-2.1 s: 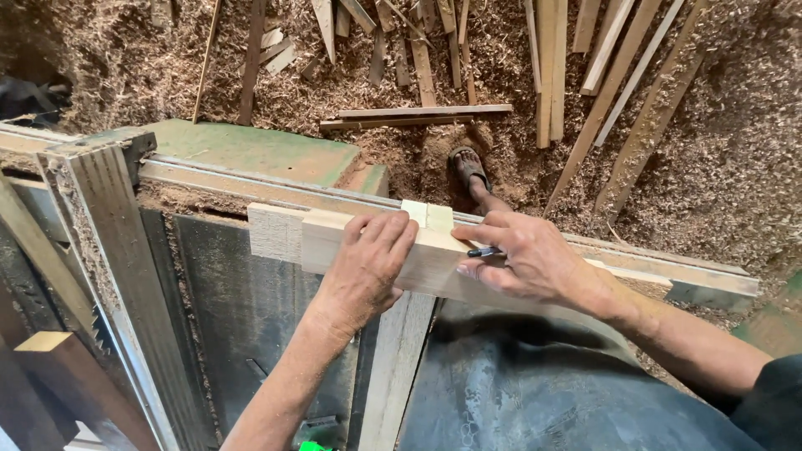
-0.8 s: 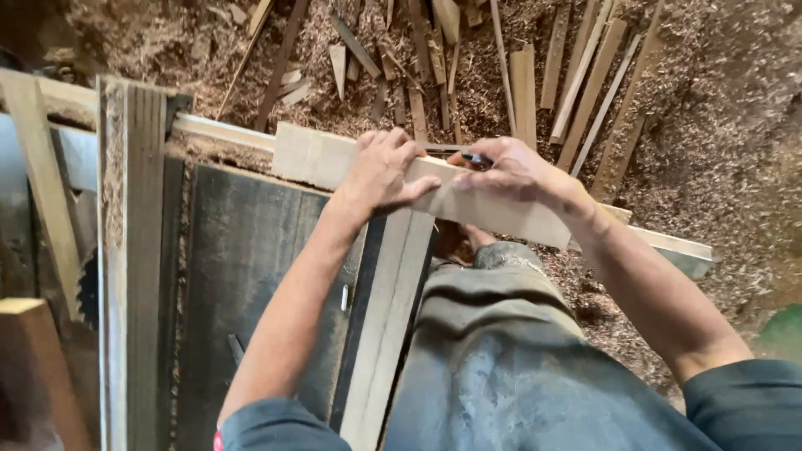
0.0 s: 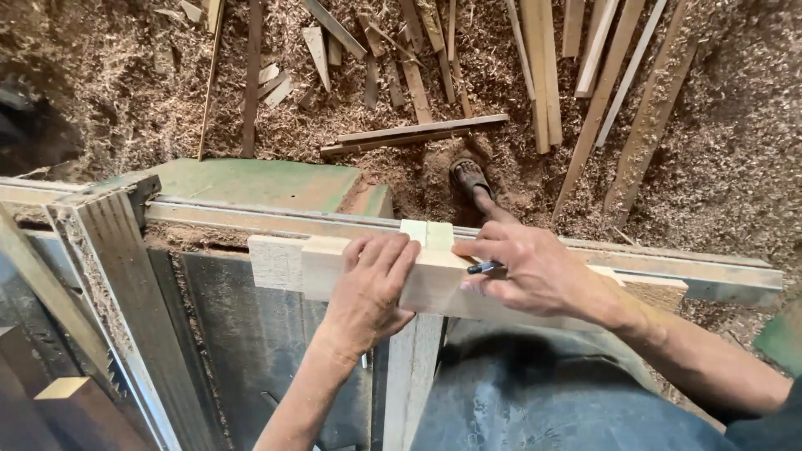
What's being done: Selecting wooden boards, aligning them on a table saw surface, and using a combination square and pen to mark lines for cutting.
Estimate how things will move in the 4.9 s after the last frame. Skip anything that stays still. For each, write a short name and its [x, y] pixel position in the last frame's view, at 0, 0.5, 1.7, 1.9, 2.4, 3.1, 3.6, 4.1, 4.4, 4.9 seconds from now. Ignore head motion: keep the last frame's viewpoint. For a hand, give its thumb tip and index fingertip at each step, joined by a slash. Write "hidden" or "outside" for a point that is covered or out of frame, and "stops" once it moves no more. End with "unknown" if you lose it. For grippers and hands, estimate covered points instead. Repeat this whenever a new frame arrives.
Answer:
short wooden board with tenon ends: [451, 282] [452, 278] [453, 265] [451, 265] [450, 266] [460, 262] [462, 236] [466, 215] [466, 213] [464, 227]
ballpoint pen: [485, 267] [482, 264] [481, 254] [481, 253] [481, 254] [477, 256] [630, 327] [465, 382] [468, 366] hidden
left hand: [402, 309]/[415, 246] [402, 311]/[414, 252] [399, 301]/[415, 251] [399, 301]/[415, 252] [400, 302]/[415, 249] [440, 280]/[420, 242] [448, 264]/[421, 222] [458, 254]/[429, 206] [460, 250]/[433, 203] [459, 257]/[430, 212]
right hand: [464, 286]/[455, 253] [461, 287]/[446, 251] [464, 282]/[453, 251] [464, 280]/[453, 250] [463, 280]/[452, 251] [459, 297]/[454, 260] [571, 315]/[541, 289] [455, 377]/[436, 381] [452, 359]/[433, 362] [500, 416]/[485, 418]

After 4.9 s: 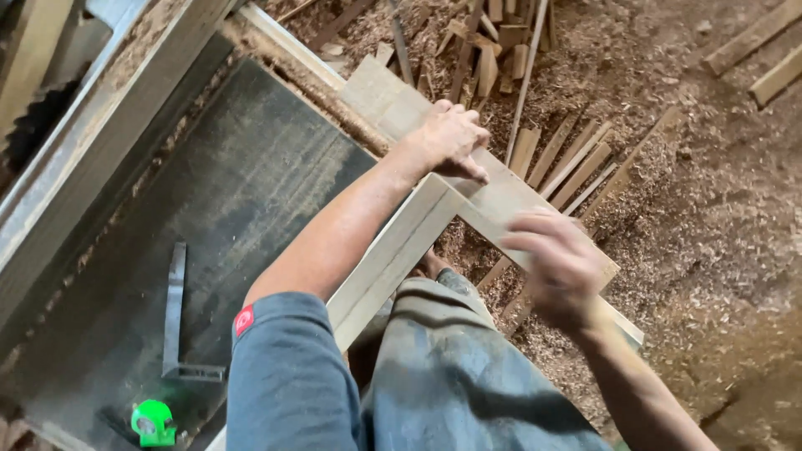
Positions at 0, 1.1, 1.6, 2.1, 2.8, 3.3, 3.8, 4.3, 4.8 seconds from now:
short wooden board with tenon ends: [482, 182] [260, 142] [267, 155] stops
ballpoint pen: hidden [367, 107] [443, 269] [506, 288] [535, 237] [533, 205] [528, 222] [524, 236] [501, 238]
metal try square with black handle: [173, 319] [173, 319] [169, 347] [408, 206] [412, 177] [409, 175] [406, 176] [408, 177] [400, 195]
left hand: [487, 182]/[477, 146] [207, 344]/[168, 369] [208, 379]/[185, 396] [471, 282]/[465, 272] [469, 232]/[451, 195] [470, 232]/[453, 195] [468, 231]/[451, 196] [469, 232]/[454, 195] [444, 221]/[376, 205]
right hand: [522, 242]/[508, 243] [336, 167]/[316, 114] [401, 277]/[396, 271] [472, 252]/[470, 250] [543, 205]/[523, 233] [521, 209]/[513, 200] [513, 235]/[513, 235] [523, 239]/[527, 240] [473, 249]/[469, 252]

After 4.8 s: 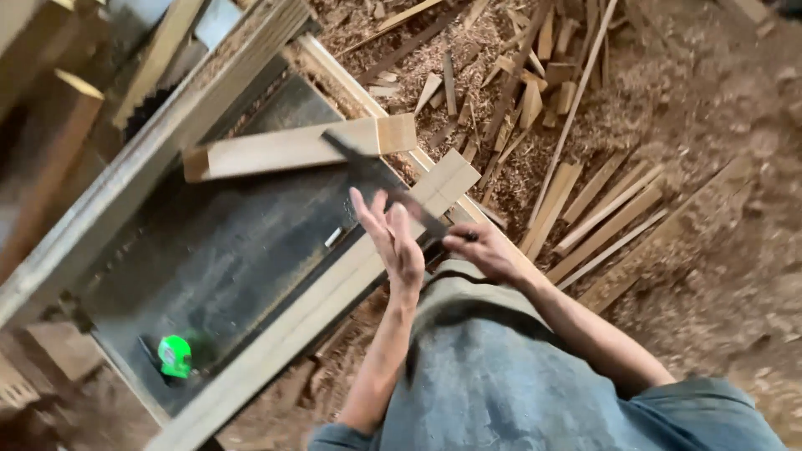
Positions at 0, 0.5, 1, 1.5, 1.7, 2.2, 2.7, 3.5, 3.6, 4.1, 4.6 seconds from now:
ballpoint pen: [469, 236] [531, 218] [533, 201] [531, 197] [532, 193] [531, 194] [529, 196] [528, 198] [527, 196] [516, 177] [514, 175]
metal try square with black handle: [391, 188] [397, 236] [414, 225] [415, 222] stops
left hand: [405, 204]/[355, 185] [414, 234]/[411, 220] [421, 219]/[422, 210] stops
right hand: [442, 240]/[440, 245] [529, 199]/[515, 218] [516, 199]/[504, 188] [499, 194]/[497, 184] [499, 192]/[497, 183] [501, 193]/[497, 184] [495, 198]/[494, 187] [494, 199]/[491, 191] [493, 198]/[492, 188] [482, 178]/[481, 172] [480, 177]/[479, 171]

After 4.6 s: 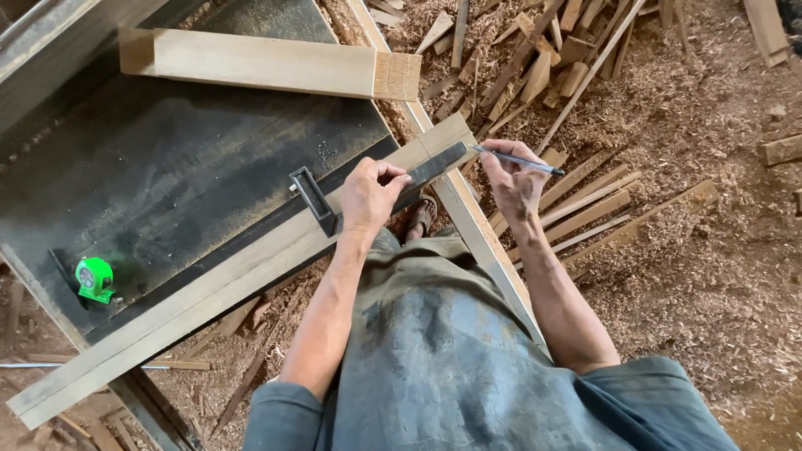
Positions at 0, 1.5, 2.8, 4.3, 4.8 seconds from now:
ballpoint pen: [519, 160] [517, 157] [540, 148] [506, 150] [505, 149]
left hand: [409, 181]/[403, 178] [408, 182]/[402, 177] [415, 194]/[410, 189] [423, 184]/[419, 182] [424, 182]/[419, 176]
right hand: [482, 153]/[482, 147] [480, 153]/[479, 146] [518, 151]/[506, 136] [471, 155]/[474, 148] [475, 155]/[474, 148]

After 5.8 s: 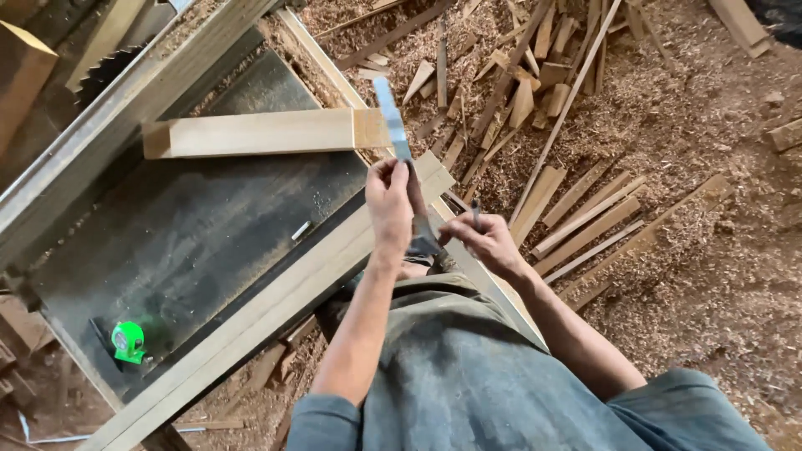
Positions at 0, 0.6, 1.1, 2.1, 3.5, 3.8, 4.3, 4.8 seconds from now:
ballpoint pen: [475, 217] [539, 186] [510, 136] [476, 148] [490, 199] [506, 180] [507, 129] [463, 126]
metal try square with black handle: [407, 175] [394, 224] [392, 222] [392, 217] [394, 219] [383, 214] [384, 206] [383, 207]
left hand: [410, 166]/[409, 165] [400, 224]/[404, 216] [405, 218]/[407, 209] [404, 216]/[407, 208] [401, 209]/[407, 206] [403, 216]/[405, 195] [402, 211]/[396, 196] [399, 211]/[395, 195]
right hand: [446, 220]/[442, 226] [500, 186]/[505, 180] [462, 155]/[462, 145] [446, 176]/[441, 170] [451, 186]/[445, 177] [466, 156]/[453, 150] [468, 144]/[463, 136] [435, 153]/[430, 150]

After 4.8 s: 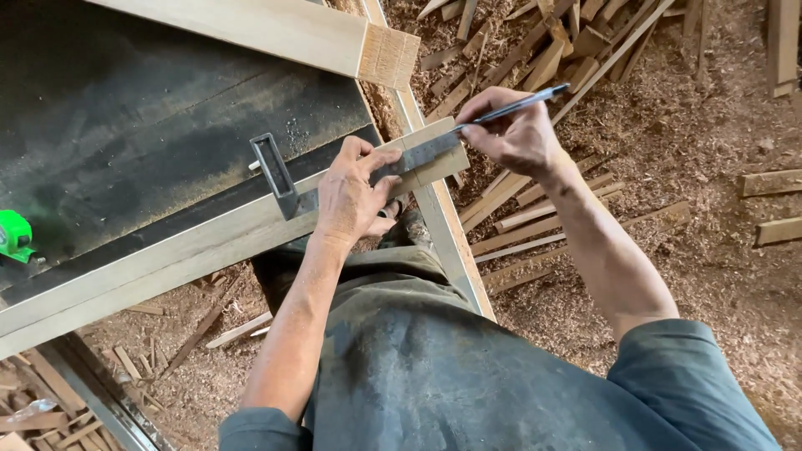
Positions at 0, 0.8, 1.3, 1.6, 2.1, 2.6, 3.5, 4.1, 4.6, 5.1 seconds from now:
ballpoint pen: [514, 106] [504, 97] [504, 95] [504, 98] [499, 103] [523, 93] [474, 167] [513, 191] [485, 165] [497, 168]
metal try square with black handle: [378, 169] [378, 169] [379, 166] [378, 163] [376, 162] [378, 165] [425, 115] [423, 114] [422, 110] [418, 105]
left hand: [397, 181]/[397, 159] [394, 182]/[396, 160] [409, 178]/[407, 158] [409, 178]/[407, 155] [408, 177]/[407, 155] [401, 177]/[400, 153] [436, 216]/[444, 160] [438, 206]/[440, 157] stops
right hand: [466, 129]/[462, 122] [458, 126]/[454, 120] [461, 125]/[457, 117] [459, 127]/[457, 120] [457, 126]/[456, 120] [479, 105]/[474, 102] [447, 176]/[447, 193] [504, 186]/[498, 165] [468, 160]/[467, 150] [487, 167]/[480, 154]

